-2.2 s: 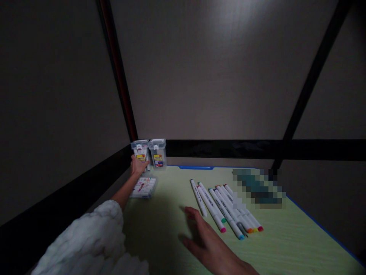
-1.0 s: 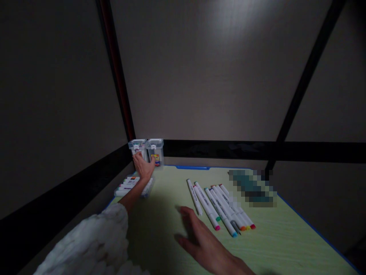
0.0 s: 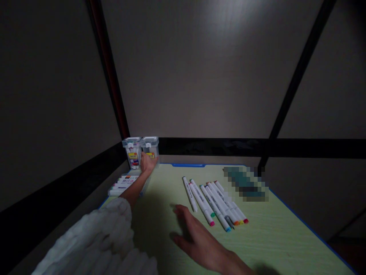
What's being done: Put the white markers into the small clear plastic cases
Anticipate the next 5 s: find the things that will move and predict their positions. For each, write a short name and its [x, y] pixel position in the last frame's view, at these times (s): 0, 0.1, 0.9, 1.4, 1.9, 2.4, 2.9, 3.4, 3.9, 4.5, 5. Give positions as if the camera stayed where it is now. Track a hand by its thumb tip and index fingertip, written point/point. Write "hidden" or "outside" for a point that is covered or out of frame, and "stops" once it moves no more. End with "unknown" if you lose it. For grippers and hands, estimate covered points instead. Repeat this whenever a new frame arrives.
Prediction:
clear plastic case with hinged lid: [150, 152] [150, 152] [154, 150] [168, 176] [173, 198] [174, 204] [172, 208] stops
left hand: [152, 156]/[148, 154] [152, 156]/[148, 154] [160, 160]/[149, 150] [163, 187]/[159, 168] [160, 205]/[168, 182] [158, 208]/[173, 191] [157, 209]/[177, 193] [158, 208]/[178, 190] [161, 205]/[175, 192] [169, 208]/[179, 205] [176, 222]/[179, 211]
right hand: [176, 240]/[174, 208] [176, 241]/[173, 209] [177, 240]/[174, 209] [178, 229]/[182, 202] [177, 230]/[185, 194] [177, 230]/[191, 193] [178, 229]/[184, 203] [179, 221]/[182, 209] [181, 217]/[182, 207] [179, 221]/[187, 216] [177, 226]/[186, 220]

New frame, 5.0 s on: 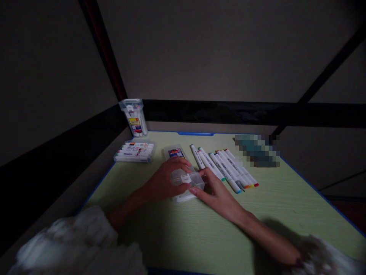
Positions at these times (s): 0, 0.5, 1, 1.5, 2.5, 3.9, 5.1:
clear plastic case with hinged lid: [181, 171] [181, 172] [182, 169] [182, 171] [179, 167] [177, 167] [175, 163]
left hand: [188, 185]/[191, 175] [189, 181]/[190, 177] [186, 180]/[190, 176] [181, 177]/[184, 182] [181, 163]/[183, 158] [180, 162]/[183, 158] [173, 155]/[165, 146]
right hand: [189, 188]/[196, 182] [190, 189]/[196, 184] [190, 189]/[195, 184] [188, 196]/[195, 189] [192, 189]/[190, 168] [193, 196]/[189, 185] [189, 206]/[189, 206]

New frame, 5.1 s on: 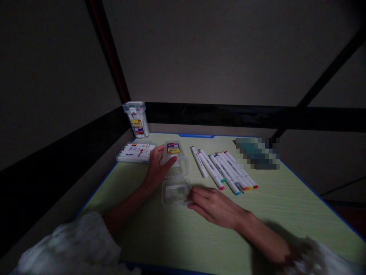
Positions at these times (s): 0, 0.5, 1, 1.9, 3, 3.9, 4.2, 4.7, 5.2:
clear plastic case with hinged lid: [176, 164] [175, 157] [177, 153] [175, 149] stops
white marker with dark green ends: [198, 162] [198, 162] [198, 162] [199, 159] [193, 153] [182, 164] [184, 164] [169, 160] [161, 156]
left hand: [174, 157]/[167, 147] [177, 165]/[165, 146] [178, 169]/[167, 150] [175, 172]/[175, 168] [168, 163]/[162, 152] [159, 157]/[163, 156] [161, 153]/[165, 155] [150, 154]/[152, 153] [151, 159]/[151, 156]
right hand: [189, 206]/[189, 206] [189, 202]/[184, 199] [191, 199]/[185, 188] [199, 172]/[208, 173] [205, 171]/[205, 177] [202, 176]/[204, 181] [202, 177]/[205, 183] [202, 179]/[201, 177] [196, 185]/[196, 186]

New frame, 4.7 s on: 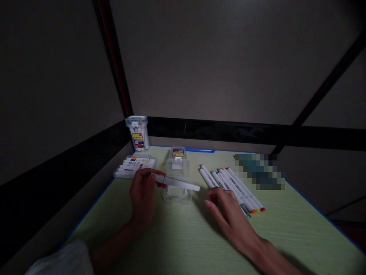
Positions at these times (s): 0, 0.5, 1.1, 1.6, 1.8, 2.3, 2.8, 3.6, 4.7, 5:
white marker with dark green ends: [174, 183] [167, 180] [171, 176] [178, 177] [180, 177] [181, 174] [182, 173] [184, 171] [185, 168] [185, 168]
left hand: [153, 174]/[155, 173] [155, 181]/[154, 176] [166, 181]/[165, 177] [178, 188]/[179, 183] [178, 191]/[181, 182] [178, 191]/[184, 178] [178, 194]/[181, 179] [181, 197]/[186, 180] [186, 195]/[187, 178] [186, 194]/[187, 177]
right hand: [207, 202]/[205, 199] [200, 209]/[200, 210] [192, 223]/[184, 203] [192, 224]/[183, 203] stops

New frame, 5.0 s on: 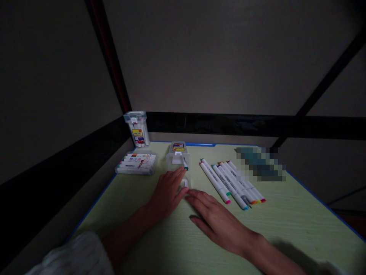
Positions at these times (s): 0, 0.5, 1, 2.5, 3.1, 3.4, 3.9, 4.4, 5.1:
white marker with pink ends: [214, 182] [214, 182] [210, 175] [198, 173] [193, 189] [194, 188] [195, 189] [203, 188] [204, 189]
white marker with teal green ends: [216, 176] [216, 176] [216, 176] [216, 176] [204, 177] [204, 176] [202, 177] stops
left hand: [186, 188]/[188, 171] [179, 185]/[183, 184] [179, 186]/[182, 190] [176, 186]/[176, 169] [179, 189]/[181, 171] [181, 191]/[187, 181] [183, 189]/[185, 184] [183, 190]/[185, 182] [184, 192]/[185, 191]
right hand: [193, 217]/[183, 198] [204, 200]/[201, 203] [216, 184]/[221, 187] [207, 187]/[210, 194] [205, 194]/[211, 197] [206, 193]/[211, 194] [205, 192]/[210, 195] [207, 192]/[214, 190] [213, 191]/[216, 191]

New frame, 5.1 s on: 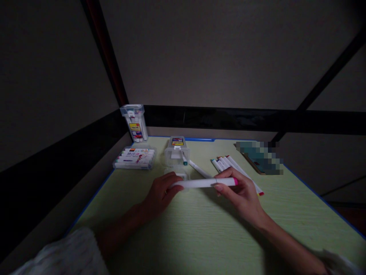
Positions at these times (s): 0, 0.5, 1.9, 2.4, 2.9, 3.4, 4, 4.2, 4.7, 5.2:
white marker with pink ends: [204, 183] [205, 178] [208, 180] [207, 180] [214, 181] [207, 184] [196, 200] [189, 193] [180, 177] [179, 169]
left hand: [183, 185]/[184, 185] [187, 189]/[191, 179] [188, 191]/[194, 186] [190, 191]/[193, 184] [190, 190]/[191, 184] [196, 216]/[198, 198] [202, 237]/[200, 225] [196, 228]/[194, 215] [187, 198]/[190, 189] [185, 187]/[185, 178]
right hand: [213, 184]/[215, 184] [218, 171]/[212, 170] [217, 171]/[208, 179] [216, 171]/[207, 178] [209, 183]/[208, 179] [208, 180]/[200, 179] [197, 189]/[199, 207] [198, 188]/[194, 201] [194, 196]/[190, 194] [193, 208]/[182, 189]

